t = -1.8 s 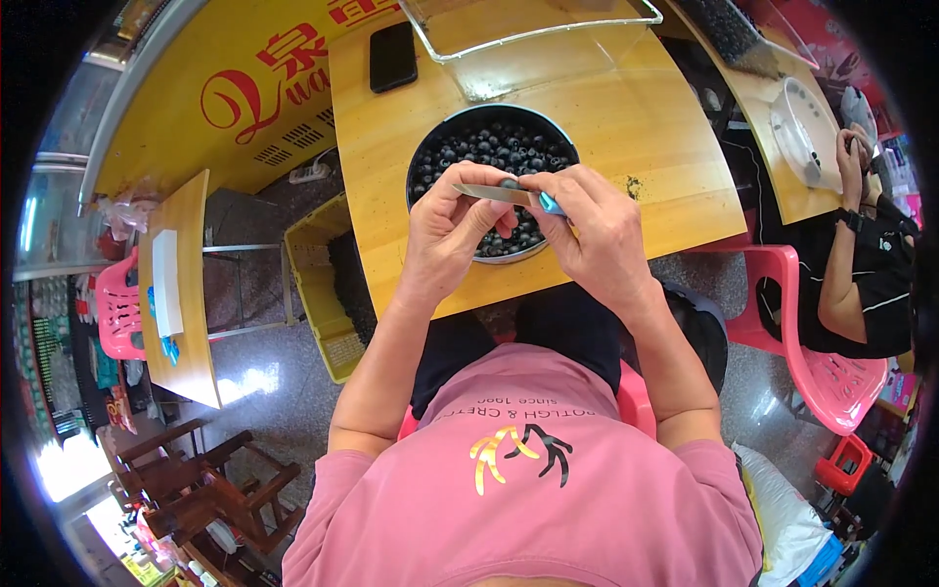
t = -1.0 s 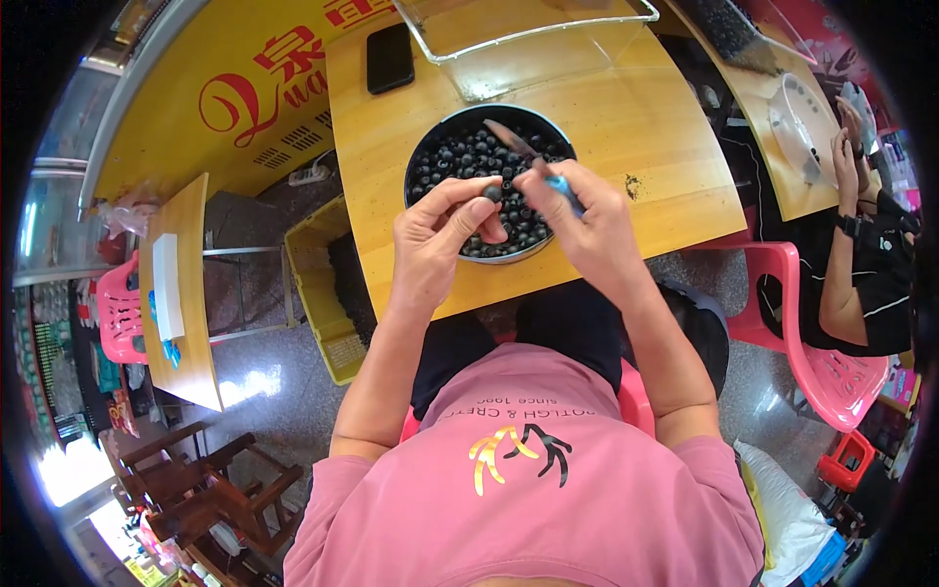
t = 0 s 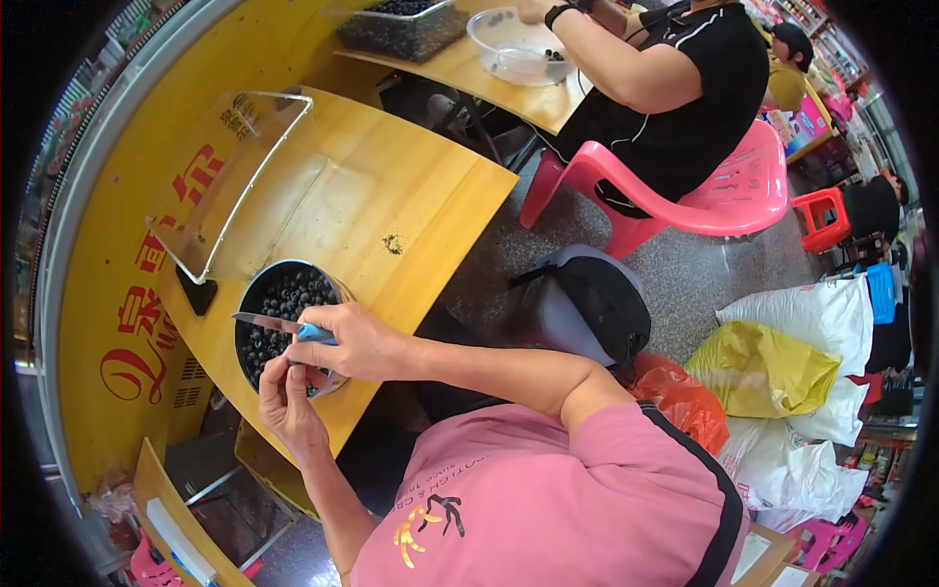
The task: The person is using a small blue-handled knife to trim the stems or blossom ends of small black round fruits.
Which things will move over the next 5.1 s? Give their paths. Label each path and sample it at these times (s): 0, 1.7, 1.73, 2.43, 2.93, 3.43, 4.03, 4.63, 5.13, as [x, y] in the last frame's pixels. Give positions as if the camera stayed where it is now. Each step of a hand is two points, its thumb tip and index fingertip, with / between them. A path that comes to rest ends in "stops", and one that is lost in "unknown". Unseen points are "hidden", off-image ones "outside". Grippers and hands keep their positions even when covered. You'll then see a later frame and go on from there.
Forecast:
small blue-handled knife: [289, 326] [289, 308] [290, 303] [319, 269] [302, 289] [282, 298] [284, 297] [288, 336] [286, 310]
small black round fruit: hidden hidden hidden hidden [284, 334] [276, 337] [278, 345] [271, 340] [272, 352]
left hand: [295, 367]/[293, 354] [288, 368]/[277, 350] [277, 379]/[266, 363] [283, 350]/[274, 341] [289, 345]/[278, 338] [288, 346]/[273, 336] [284, 353]/[278, 345] [275, 353]/[272, 342] [275, 361]/[269, 350]
right hand: [297, 353]/[311, 346] [285, 337]/[292, 339] [286, 330]/[293, 333] [313, 295]/[317, 299] [297, 315]/[301, 317] [277, 327]/[281, 328] [280, 333]/[286, 333] [303, 332]/[288, 323] [287, 331]/[292, 323]

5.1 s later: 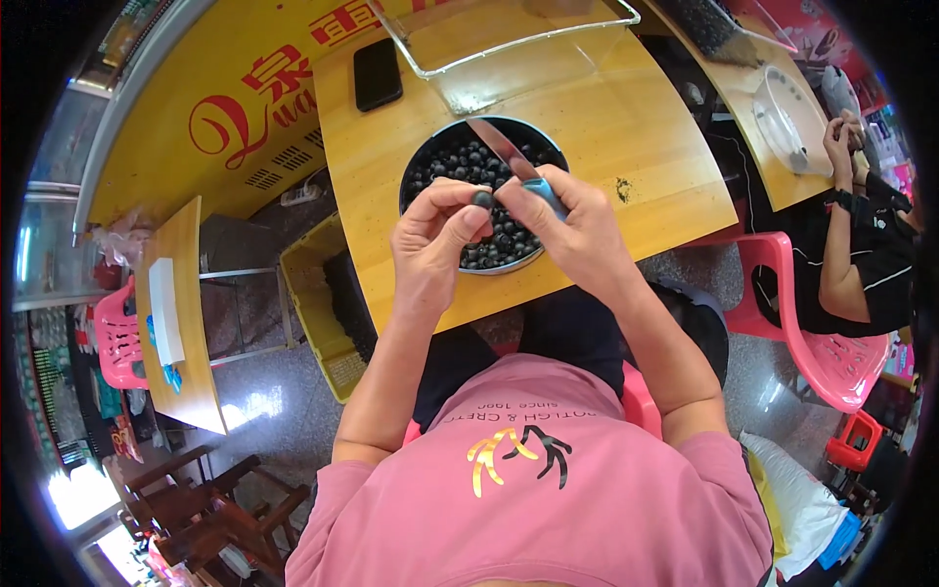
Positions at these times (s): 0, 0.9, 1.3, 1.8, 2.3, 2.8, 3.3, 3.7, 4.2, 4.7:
small blue-handled knife: [525, 172] [571, 161] [559, 170] [555, 172] [540, 164] [531, 162] [527, 157] [529, 158] [518, 185] [506, 205]
left hand: [477, 211]/[477, 196] [341, 258]/[333, 241] [419, 199]/[427, 195] [430, 202]/[438, 194] [489, 216]/[491, 163] [500, 215]/[491, 194] [493, 211]/[489, 193] [497, 213]/[491, 195] [483, 208]/[478, 190] [483, 212]/[479, 196]
right hand: [514, 192]/[516, 187] [548, 174]/[538, 188] [539, 185]/[529, 196] [535, 188]/[524, 199] [503, 191]/[503, 189] [510, 177]/[503, 183] [505, 178]/[495, 177] [508, 181]/[495, 176] [515, 198]/[510, 181] [526, 210]/[517, 190]

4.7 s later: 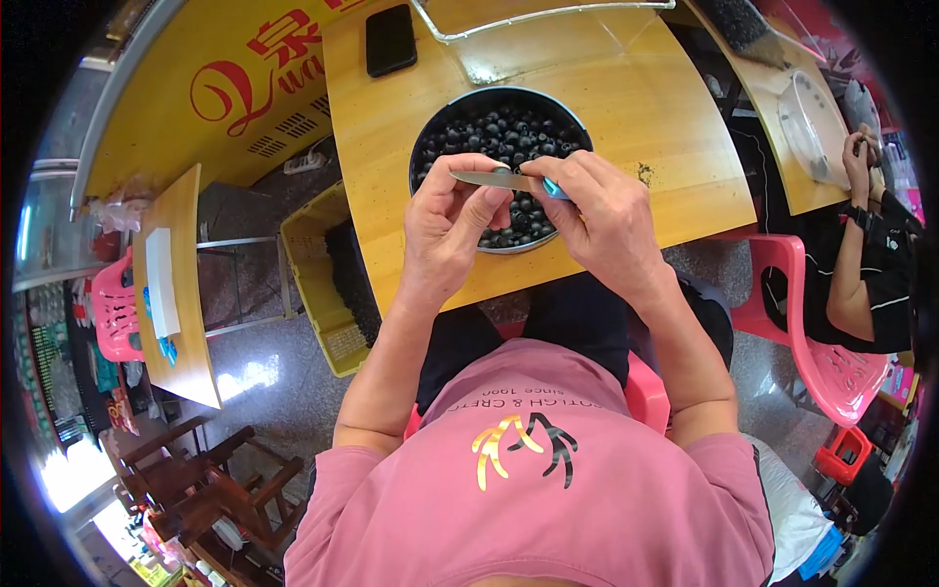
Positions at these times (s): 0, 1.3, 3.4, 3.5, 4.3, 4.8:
small blue-handled knife: [525, 182] [581, 147] [556, 137] [550, 141] [517, 190] [519, 194]
left hand: [500, 188]/[497, 170] [335, 231]/[325, 220] [511, 194]/[510, 176] [509, 194]/[509, 177] [497, 196]/[497, 183] [495, 202]/[492, 181]
right hand: [545, 189]/[538, 166] [559, 156]/[555, 166] [528, 166]/[524, 164] [526, 169]/[522, 165] [532, 195]/[532, 174] [544, 194]/[534, 172]

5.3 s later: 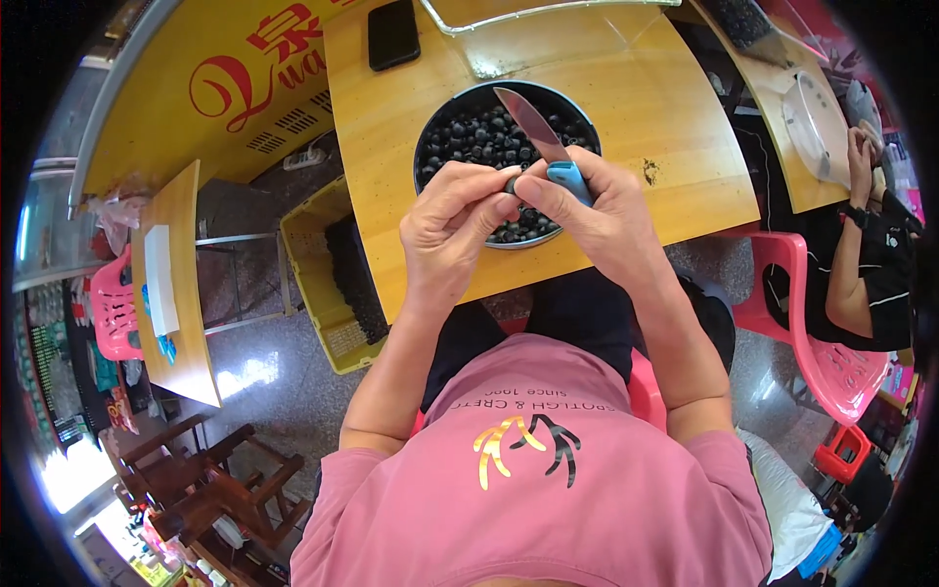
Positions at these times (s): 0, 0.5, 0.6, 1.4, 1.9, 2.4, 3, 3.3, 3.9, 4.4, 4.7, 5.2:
small blue-handled knife: [556, 156] [579, 144] [595, 145] [584, 150] [561, 150] [573, 143] [532, 185] [535, 184] [556, 162] [578, 141] [611, 138] [604, 146]
small black round fruit: [512, 186] [343, 220] [315, 238] hidden hidden hidden hidden hidden hidden hidden hidden hidden
small black round fruit: hidden hidden hidden hidden [509, 183] [517, 176] [506, 174] [509, 175] [510, 191] [361, 219] hidden hidden
left hand: [511, 204]/[513, 176] [349, 232]/[339, 221] [319, 245]/[309, 234] [489, 196]/[482, 185] [507, 199]/[501, 168] [513, 193]/[516, 168] [501, 189]/[500, 167] [505, 189]/[504, 170] [505, 207]/[508, 187] [366, 233]/[356, 216] [329, 233]/[322, 221] [499, 180]/[506, 168]
right hand: [526, 186]/[527, 186] [553, 169]/[545, 177] [568, 167]/[561, 173] [562, 169]/[554, 176] [527, 178]/[522, 177] [534, 169]/[530, 171] [554, 194]/[551, 173] [560, 189]/[553, 169] [534, 191]/[533, 182] [548, 161]/[538, 170] [586, 152]/[575, 161] [579, 158]/[569, 163]

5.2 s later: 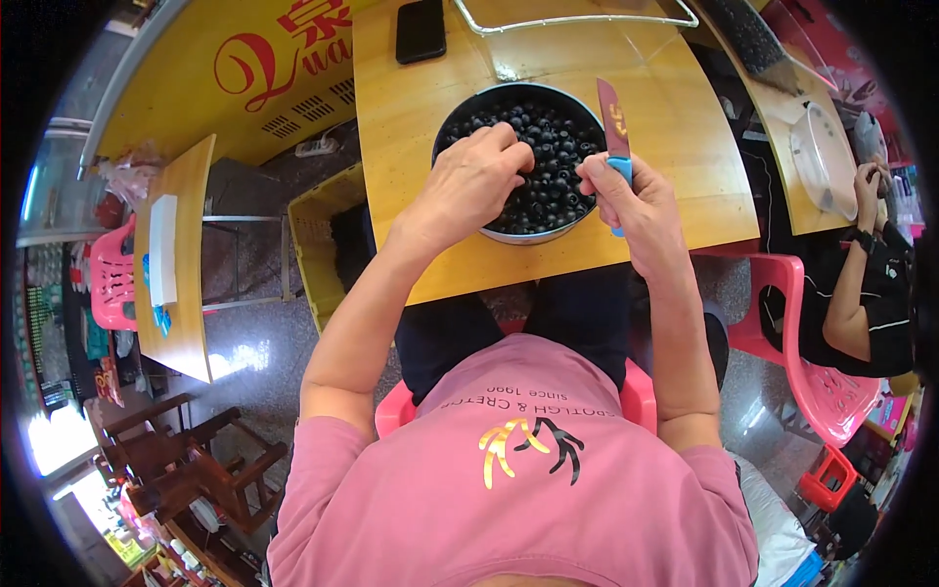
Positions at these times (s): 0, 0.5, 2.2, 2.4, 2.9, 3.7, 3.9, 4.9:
small blue-handled knife: [618, 153] [608, 149] [600, 135] [592, 140] [547, 174] [568, 157] [554, 157] [606, 154]
small black round fruit: hidden [524, 168] [547, 171] [541, 172] [535, 165] [525, 184] [470, 201] hidden
left hand: [514, 177]/[523, 167] [517, 180]/[525, 162] [541, 187]/[542, 168] [537, 187]/[538, 168] [532, 180]/[530, 160] [518, 199]/[523, 178] [458, 210]/[456, 189] [498, 175]/[492, 161]
right hand: [594, 162]/[584, 166] [585, 161]/[574, 164] [571, 159]/[562, 156] [558, 166]/[552, 161] [565, 185]/[561, 160] [540, 181]/[536, 185] [533, 173]/[525, 186] [584, 164]/[573, 171]

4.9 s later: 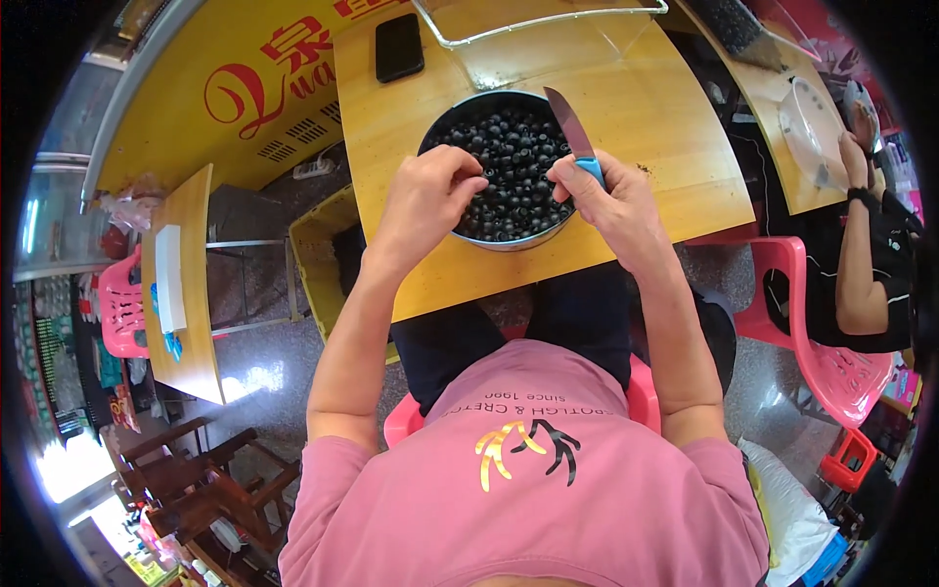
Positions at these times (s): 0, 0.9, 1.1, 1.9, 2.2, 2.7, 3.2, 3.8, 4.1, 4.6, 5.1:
small blue-handled knife: [582, 153] [560, 151] [564, 150] [524, 180] [520, 182] [533, 161] [528, 176] [507, 196] [539, 160] [561, 166] [615, 147]
small black round fruit: hidden [511, 181] [513, 187] [502, 172] [501, 174] [491, 190] [492, 187] [492, 187] [496, 209] [518, 208] hidden
left hand: [481, 184]/[474, 171] [509, 194]/[502, 172] [508, 200]/[506, 181] [500, 186]/[499, 168] [496, 187]/[497, 168] [487, 199]/[487, 184] [486, 201]/[488, 180] [488, 202]/[485, 179] [495, 216]/[493, 193] [510, 224]/[507, 197] [323, 246]/[313, 234]
right hand: [560, 165]/[552, 173] [526, 182]/[519, 166] [528, 181]/[519, 173] [541, 191]/[533, 170] [541, 189]/[531, 167] [513, 191]/[509, 175] [523, 185]/[513, 159] [528, 204]/[511, 170] [548, 174]/[542, 154] [525, 184]/[521, 194] [587, 156]/[574, 168]

